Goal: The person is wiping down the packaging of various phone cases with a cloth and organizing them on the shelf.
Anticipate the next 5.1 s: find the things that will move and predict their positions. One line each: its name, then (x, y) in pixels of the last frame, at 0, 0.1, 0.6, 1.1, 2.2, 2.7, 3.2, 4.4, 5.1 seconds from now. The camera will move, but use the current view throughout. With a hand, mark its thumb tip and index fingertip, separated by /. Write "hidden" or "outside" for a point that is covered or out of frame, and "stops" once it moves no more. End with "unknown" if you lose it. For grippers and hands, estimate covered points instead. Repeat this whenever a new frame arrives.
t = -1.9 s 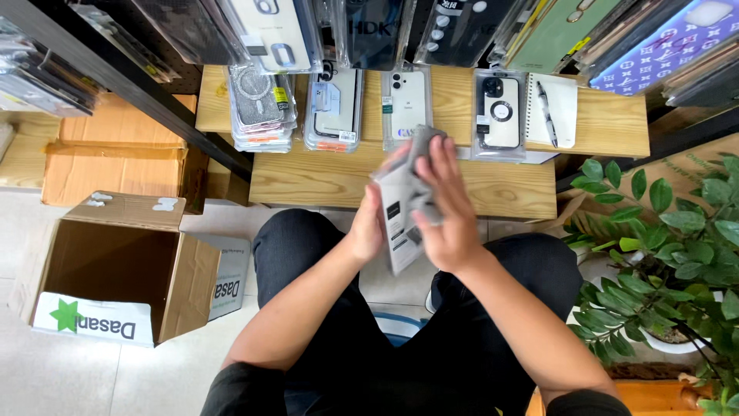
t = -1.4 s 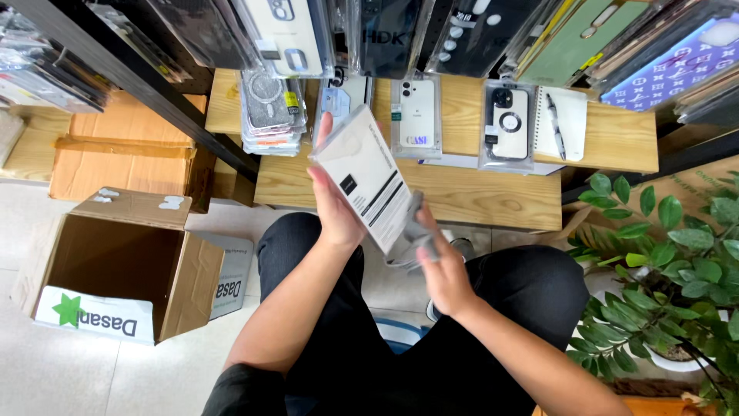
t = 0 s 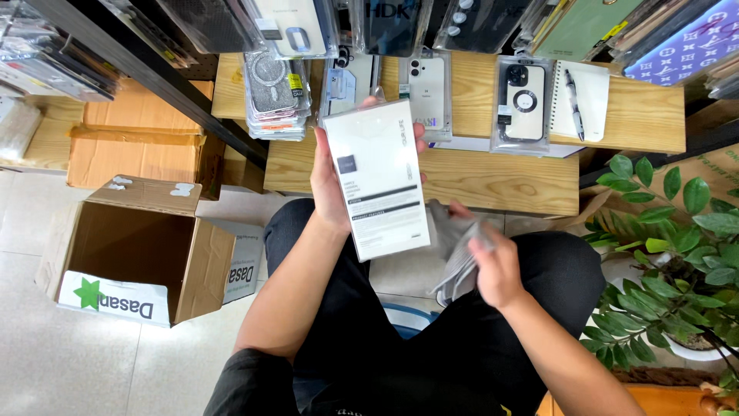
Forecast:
clear 'Light & Fit' phone case box: (379, 179) (384, 186) (390, 216) (418, 175) (447, 171) (430, 156) (415, 148) (524, 108) (528, 100)
grey cleaning cloth: (455, 245) (472, 237) (486, 233) (463, 247) (470, 256) (469, 262) (461, 257) (543, 181) (565, 179)
left hand: (318, 127)/(376, 99) (322, 136)/(386, 105) (321, 180)/(421, 142) (442, 224)/(413, 121) (415, 184)/(416, 144) (391, 168)/(399, 134) (373, 150)/(376, 125) (518, 169)/(506, 120) (508, 151)/(508, 114)
right hand: (472, 236)/(453, 212) (497, 222)/(489, 208) (527, 210)/(515, 196) (464, 233)/(467, 207) (472, 227)/(467, 211) (475, 219)/(465, 214) (452, 222)/(449, 226) (539, 138)/(538, 147) (584, 138)/(585, 135)

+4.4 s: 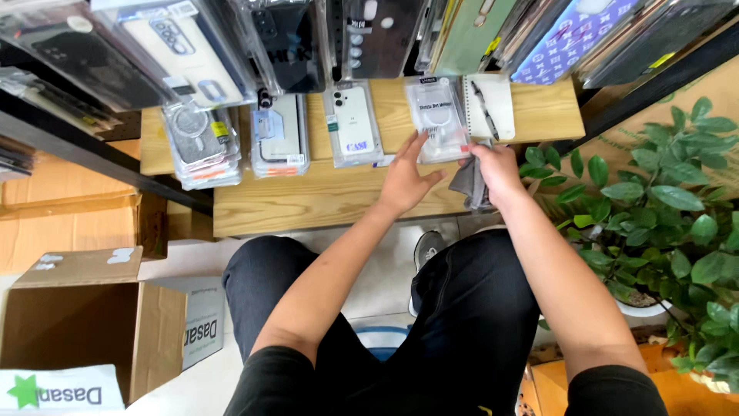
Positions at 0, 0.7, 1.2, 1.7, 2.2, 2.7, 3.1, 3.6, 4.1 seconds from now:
grey cleaning cloth: (469, 181) (487, 175) (385, 166) (414, 170) (442, 183) (459, 178) (445, 176) (402, 195) (402, 197)
white phone case in clear 'CASE' package: (354, 122) (354, 122) (354, 122) (354, 122) (367, 132) (395, 147) (379, 154) (289, 134) (265, 132)
left hand: (445, 174)/(426, 132) (434, 159)/(427, 126) (370, 152)/(365, 143) (353, 166)/(347, 178) (364, 183)/(361, 180) (380, 221)/(370, 214) (344, 174)/(362, 141) (327, 189)/(328, 116) (340, 197)/(311, 120)
right hand: (456, 144)/(459, 151) (494, 137)/(496, 134) (414, 138)/(399, 131) (411, 152)/(418, 145) (440, 158)/(445, 160) (443, 163)/(444, 174) (417, 177)/(421, 168) (404, 177)/(403, 170) (402, 182)/(401, 174)

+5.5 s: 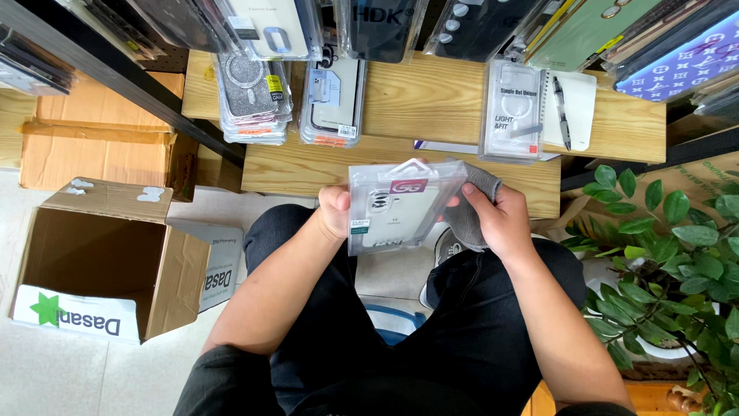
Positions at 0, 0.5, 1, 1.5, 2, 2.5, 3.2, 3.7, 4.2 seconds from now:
grey cleaning cloth: (471, 208) (461, 202) (454, 169) (433, 164) (413, 173) (399, 216) (414, 153) (410, 184) (395, 225)
white phone case in clear 'CASE' package: (400, 208) (406, 190) (417, 183) (410, 183) (400, 156) (358, 150) (399, 213) (394, 190) (378, 163)
left hand: (349, 205)/(391, 182) (391, 179)/(428, 135) (436, 179)/(416, 122) (415, 166)/(396, 119) (400, 151)/(389, 119) (323, 110)/(325, 95) (368, 142)/(408, 137) (367, 122)/(427, 130) (314, 108)/(397, 97)
right hand: (466, 188)/(464, 179) (471, 185)/(468, 176) (452, 199)/(451, 163) (423, 207)/(431, 170) (410, 209)/(409, 178) (407, 244)/(391, 227) (424, 231)/(399, 166) (358, 251)/(368, 191) (385, 258)/(355, 243)

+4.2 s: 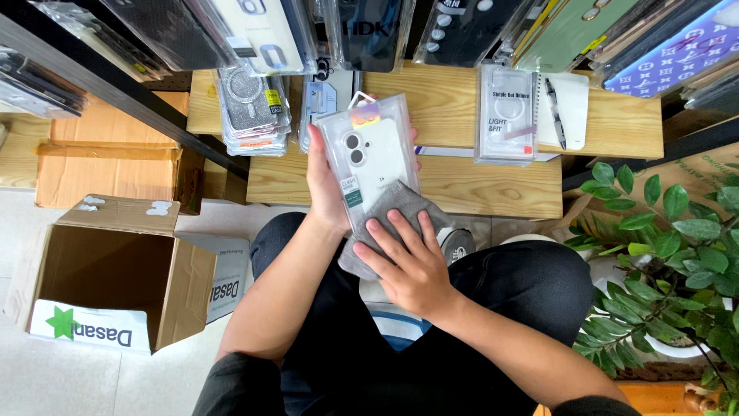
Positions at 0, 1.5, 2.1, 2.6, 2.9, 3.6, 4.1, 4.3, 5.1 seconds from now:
grey cleaning cloth: (390, 228) (392, 232) (453, 176) (415, 222) (430, 210) (411, 218) (440, 191) (469, 185) (419, 213)
white phone case in clear 'CASE' package: (369, 168) (347, 162) (419, 216) (363, 169) (367, 170) (357, 188) (377, 187) (410, 177) (367, 155)
left hand: (306, 118)/(386, 104) (261, 128)/(321, 79) (371, 158)/(417, 154) (290, 118)/(338, 108) (296, 138)/(382, 105) (315, 260)/(318, 143) (352, 265)/(356, 147) (388, 227)/(403, 145) (360, 210)/(358, 109)
right hand: (381, 260)/(351, 246) (397, 249)/(378, 231) (456, 202)/(462, 144) (416, 238)/(417, 197) (435, 217)/(429, 184) (429, 214)/(397, 206) (462, 192)/(449, 177) (468, 205)/(471, 166) (439, 210)/(433, 213)

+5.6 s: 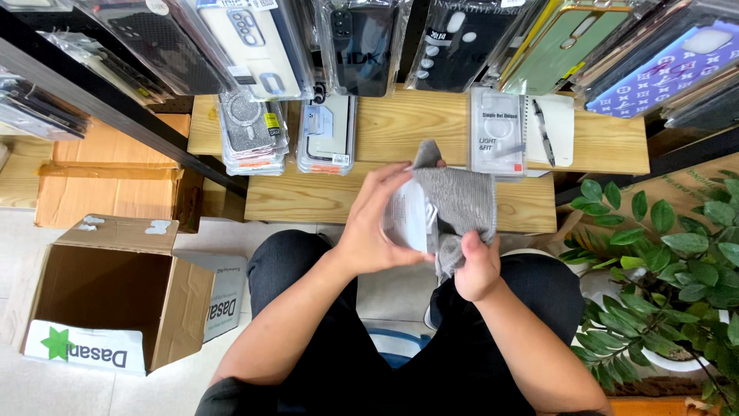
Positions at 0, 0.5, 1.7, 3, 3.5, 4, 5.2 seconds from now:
grey cleaning cloth: (455, 206) (457, 205) (452, 219) (443, 230) (465, 189) (438, 208) (412, 236)
white phone case in clear 'CASE' package: (410, 216) (408, 205) (368, 178) (364, 187) (416, 225) (379, 208) (345, 182)
left hand: (434, 263)/(411, 170) (433, 245)/(405, 159) (409, 209)/(382, 143) (407, 207)/(371, 144) (416, 258)/(428, 179) (325, 160)/(356, 159) (281, 141)/(312, 147)
right hand: (466, 236)/(456, 205) (466, 228)/(454, 195) (468, 231)/(449, 209) (443, 242)/(440, 244) (477, 199)/(460, 189) (415, 213)/(409, 244) (403, 247)/(400, 243)

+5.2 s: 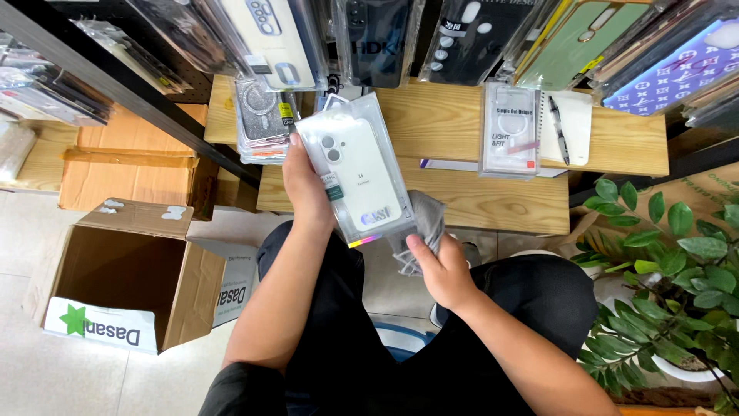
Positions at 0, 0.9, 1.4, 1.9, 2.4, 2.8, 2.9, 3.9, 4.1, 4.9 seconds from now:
grey cleaning cloth: (420, 229) (452, 211) (399, 191) (387, 257) (472, 226) (409, 189) (406, 195) (470, 221) (432, 178) (460, 236)
white phone case in clear 'CASE' package: (356, 171) (362, 192) (395, 228) (381, 194) (389, 206) (396, 234) (393, 234) (385, 203) (404, 233) (378, 198)
left hand: (295, 128)/(325, 135) (330, 173)/(351, 109) (374, 180)/(412, 158) (319, 155)/(375, 122) (349, 181)/(387, 141) (373, 188)/(413, 161) (375, 186)/(413, 161) (337, 172)/(378, 135) (363, 195)/(413, 164) (323, 160)/(365, 126)
right hand: (411, 239)/(408, 235) (483, 202)/(476, 202) (365, 260)/(375, 190) (388, 292)/(359, 269) (477, 244)/(471, 224) (368, 243)/(379, 182) (362, 252)/(376, 188) (484, 227)/(466, 242) (423, 209)/(431, 166) (480, 243)/(467, 253)

